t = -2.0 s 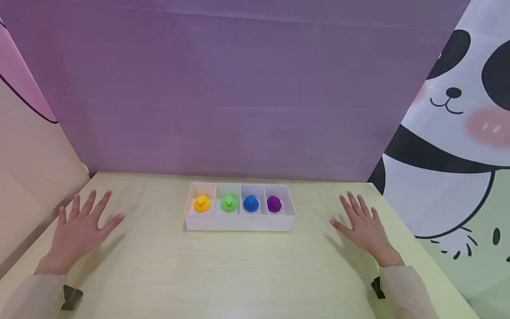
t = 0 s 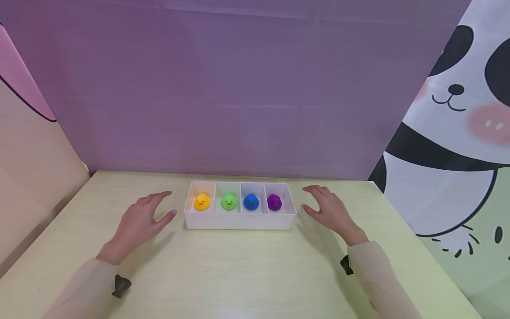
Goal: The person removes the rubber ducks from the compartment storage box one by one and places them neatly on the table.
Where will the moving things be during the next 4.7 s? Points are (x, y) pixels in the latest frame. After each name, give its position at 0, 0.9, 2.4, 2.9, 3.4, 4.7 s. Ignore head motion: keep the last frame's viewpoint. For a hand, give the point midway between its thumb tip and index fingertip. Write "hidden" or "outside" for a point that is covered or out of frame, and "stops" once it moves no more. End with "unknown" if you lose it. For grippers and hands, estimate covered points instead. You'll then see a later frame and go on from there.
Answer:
purple rubber duck: (274, 203) (274, 203) (274, 203) (273, 202) (274, 203) (283, 185)
left hand: (186, 201) (202, 197) (206, 199) stops
right hand: (311, 196) (294, 191) (284, 199) (283, 200) (284, 200) (293, 184)

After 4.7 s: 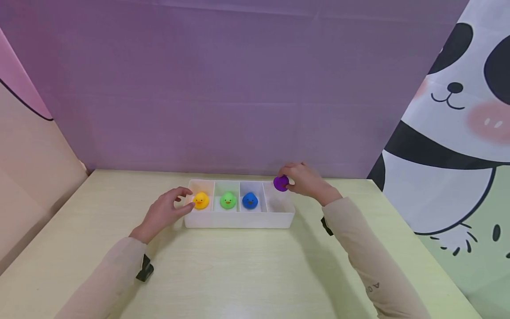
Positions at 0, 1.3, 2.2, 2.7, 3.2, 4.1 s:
purple rubber duck: (281, 183) (302, 201) (303, 210) stops
right hand: (292, 183) (312, 200) (313, 208) (314, 207) (313, 195) (286, 190)

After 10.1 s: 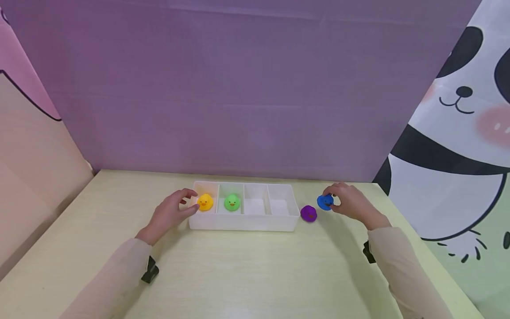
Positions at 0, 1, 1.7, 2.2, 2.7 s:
blue rubber duck: (325, 202) (326, 215) stops
right hand: (334, 201) (336, 213) (337, 212) (340, 207) (330, 203)

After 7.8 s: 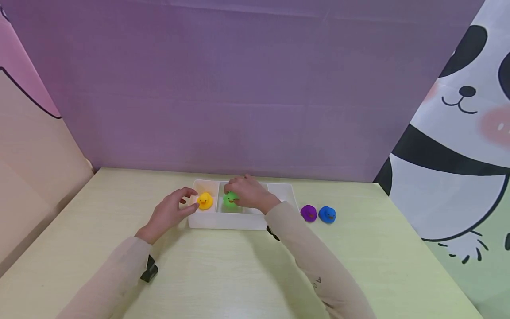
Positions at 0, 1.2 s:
green rubber duck: (231, 199) (253, 191)
right hand: (241, 199) (262, 191)

